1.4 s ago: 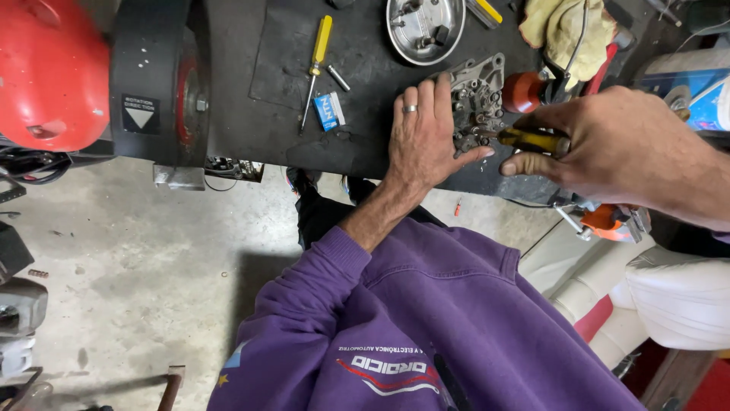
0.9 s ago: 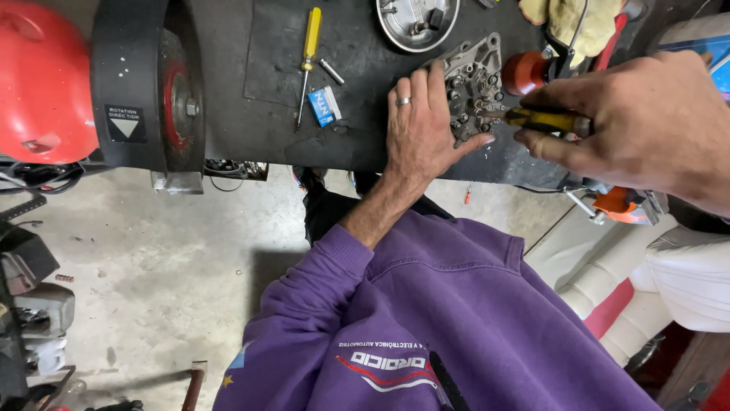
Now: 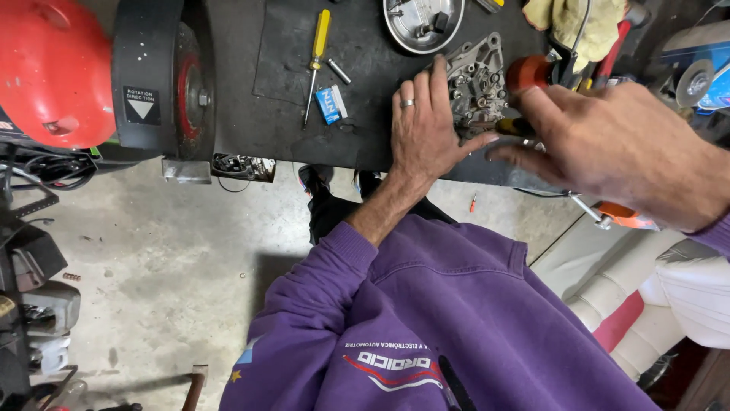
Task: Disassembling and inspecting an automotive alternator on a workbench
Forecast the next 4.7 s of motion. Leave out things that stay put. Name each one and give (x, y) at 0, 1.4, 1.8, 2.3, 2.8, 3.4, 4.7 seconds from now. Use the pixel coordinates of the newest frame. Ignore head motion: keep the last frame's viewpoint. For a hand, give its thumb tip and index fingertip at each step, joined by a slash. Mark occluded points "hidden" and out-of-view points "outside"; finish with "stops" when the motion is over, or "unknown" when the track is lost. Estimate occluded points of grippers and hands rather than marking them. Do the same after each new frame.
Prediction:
yellow and black handled screwdriver: (513, 128) (508, 133) (507, 132) (509, 131) (513, 133) (520, 135) (503, 139)
left hand: (506, 136)/(438, 61) (490, 133)/(437, 60) stops
right hand: (498, 159)/(539, 105) (517, 163)/(525, 130) (510, 171)/(500, 95) (507, 161)/(520, 107) (506, 154)/(517, 110) (500, 156)/(525, 111) (520, 165)/(491, 120)

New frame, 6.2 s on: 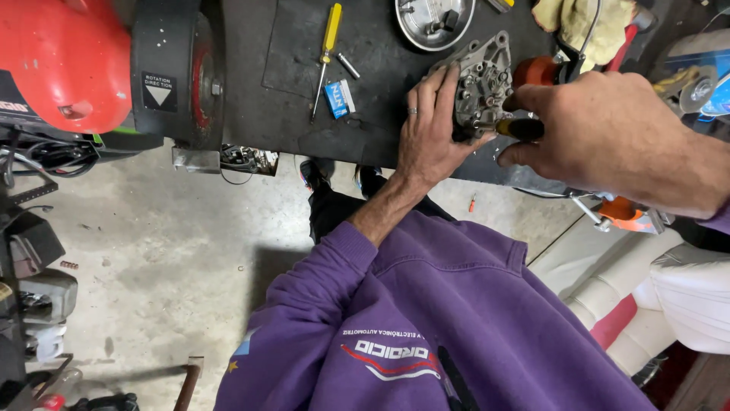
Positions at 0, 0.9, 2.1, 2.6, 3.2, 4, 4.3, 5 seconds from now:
yellow and black handled screwdriver: (514, 128) (533, 124) (524, 123) (530, 122) (542, 73) (535, 80) (534, 87) (541, 84)
right hand: (506, 158)/(524, 110) (534, 141)/(543, 104) (523, 143)/(538, 113) (527, 125)/(540, 110) (543, 95)/(536, 63) (524, 88)/(561, 80) (524, 106)/(551, 85) (534, 114)/(546, 81)

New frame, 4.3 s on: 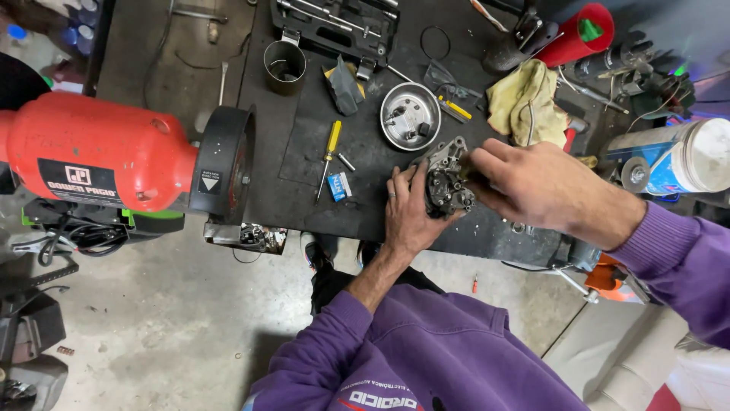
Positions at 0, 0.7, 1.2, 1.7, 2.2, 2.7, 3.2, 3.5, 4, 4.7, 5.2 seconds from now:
right hand: (470, 189)/(486, 175) (477, 195)/(481, 172) (462, 178)/(492, 173) (485, 200)/(474, 161) (471, 181)/(489, 168) (473, 194)/(466, 161) (470, 188)/(472, 164) (485, 193)/(484, 170) (472, 174)/(497, 163) (474, 195)/(472, 170) (478, 173)/(476, 159)

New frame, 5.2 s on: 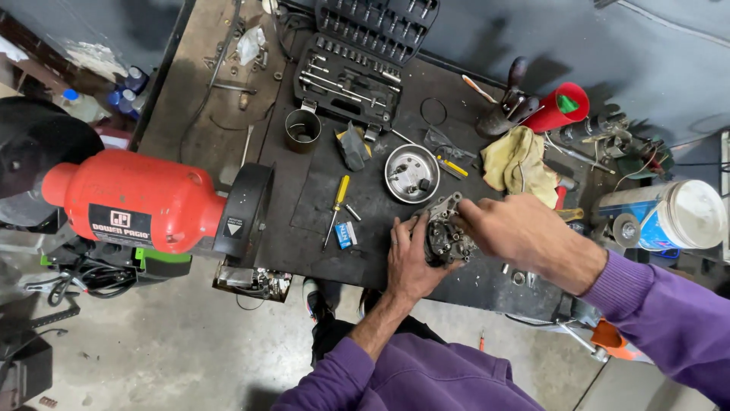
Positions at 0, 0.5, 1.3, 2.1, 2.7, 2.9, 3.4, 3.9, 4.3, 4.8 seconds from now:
right hand: (471, 228)/(469, 215) (471, 243)/(461, 199) (475, 241)/(482, 220) (476, 245)/(479, 226) (470, 226)/(496, 226) (483, 242)/(480, 227) (470, 226)/(494, 224) (479, 247)/(467, 195) (478, 244)/(458, 208) (471, 228)/(481, 215)

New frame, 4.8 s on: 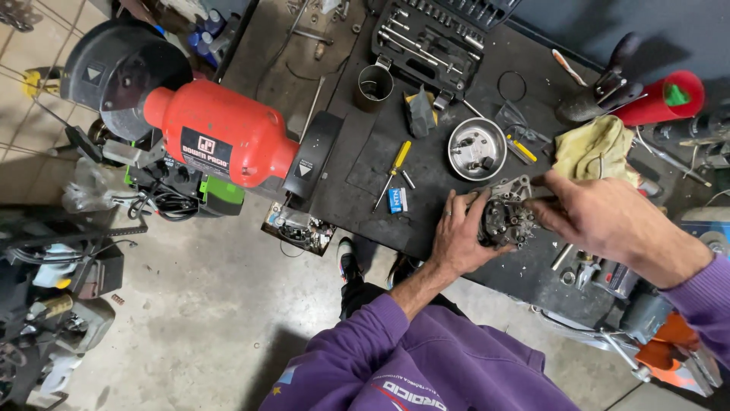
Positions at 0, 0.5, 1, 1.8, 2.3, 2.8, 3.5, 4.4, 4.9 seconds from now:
yellow and black handled screwdriver: (543, 201) (533, 197) (537, 203) (538, 206) (529, 201) (526, 210) (530, 201) (539, 199) (539, 198)
right hand: (535, 209)/(549, 198) (524, 209)/(541, 194) (534, 223)/(527, 177) (545, 224)/(550, 213) (550, 227)/(526, 192) (552, 217)/(537, 205) (567, 216)/(553, 205) (530, 222)/(555, 209) (530, 221)/(565, 208)

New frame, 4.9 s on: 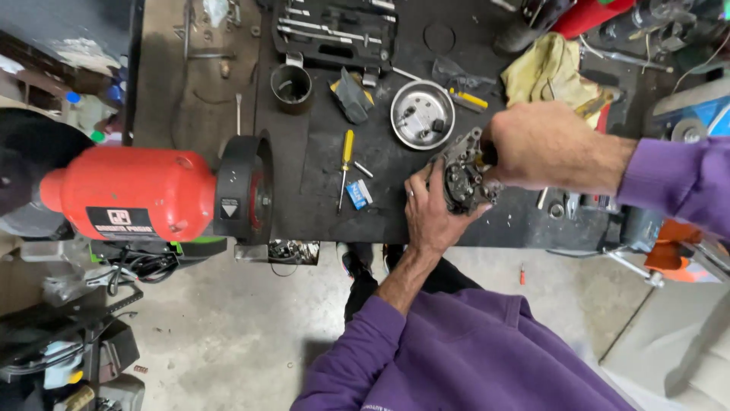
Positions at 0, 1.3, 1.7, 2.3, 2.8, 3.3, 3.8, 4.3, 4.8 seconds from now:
yellow and black handled screwdriver: (487, 155) (497, 195) (499, 194) (493, 198) (485, 211) (532, 186) (564, 208) (545, 178) (572, 193)
left hand: (490, 206)/(440, 159) (487, 209)/(438, 163) (489, 209)/(438, 163) (488, 211)/(440, 163) (486, 208)/(441, 165) (489, 211)/(445, 163) (498, 207)/(457, 158) (501, 208)/(460, 159) (500, 274)/(488, 229)
right hand: (486, 182)/(516, 157) (501, 206)/(510, 183) (504, 205)/(513, 183) (511, 212)/(500, 186) (490, 223)/(516, 203) (535, 201)/(563, 190) (539, 231)/(546, 208) (504, 210)/(514, 180) (524, 350)/(544, 338)

